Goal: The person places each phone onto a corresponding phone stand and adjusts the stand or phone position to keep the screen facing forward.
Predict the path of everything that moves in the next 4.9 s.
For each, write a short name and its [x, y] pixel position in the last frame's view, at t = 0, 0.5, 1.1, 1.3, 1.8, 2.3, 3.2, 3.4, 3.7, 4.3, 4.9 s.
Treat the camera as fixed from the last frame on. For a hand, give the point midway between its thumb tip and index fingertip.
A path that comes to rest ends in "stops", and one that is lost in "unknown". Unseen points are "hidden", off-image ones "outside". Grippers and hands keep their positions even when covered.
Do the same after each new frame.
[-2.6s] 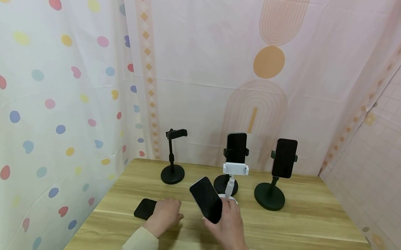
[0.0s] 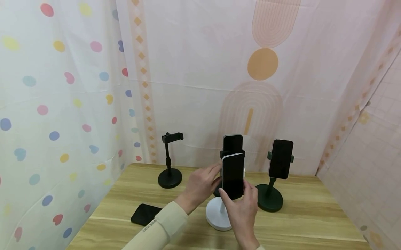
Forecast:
right hand: [221, 183] [221, 182] [223, 180] [223, 180] [224, 180] [226, 181] [225, 181] [226, 180] [229, 178] [233, 167] [233, 168]

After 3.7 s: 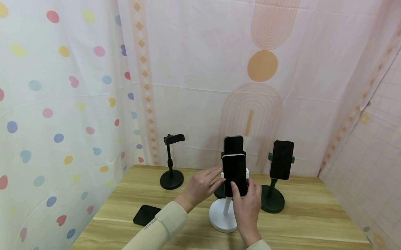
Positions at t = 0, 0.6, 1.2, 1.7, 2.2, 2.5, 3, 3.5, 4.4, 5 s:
left hand: [214, 174] [218, 170] [219, 168] [220, 169] [219, 169] [219, 168] [216, 168] [213, 172] [208, 178] [204, 182]
right hand: [230, 179] [233, 168] [234, 168] [233, 168] [234, 168] [235, 168] [236, 170] [236, 174] [241, 181] [240, 194]

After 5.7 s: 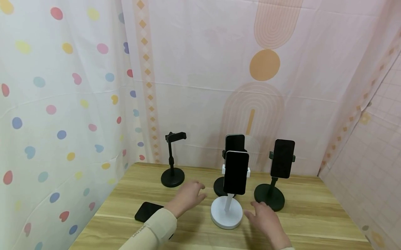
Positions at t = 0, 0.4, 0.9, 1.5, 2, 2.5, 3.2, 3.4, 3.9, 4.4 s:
left hand: [196, 191] [189, 200] [183, 200] [175, 195] [167, 193] [164, 185] [161, 174] [161, 169] [161, 158] unknown
right hand: [238, 207] [237, 213] [237, 216] [238, 220] [237, 224] [236, 226] [236, 228] stops

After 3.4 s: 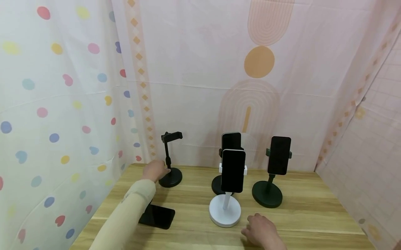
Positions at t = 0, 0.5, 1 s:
left hand: [158, 170] [158, 158] unknown

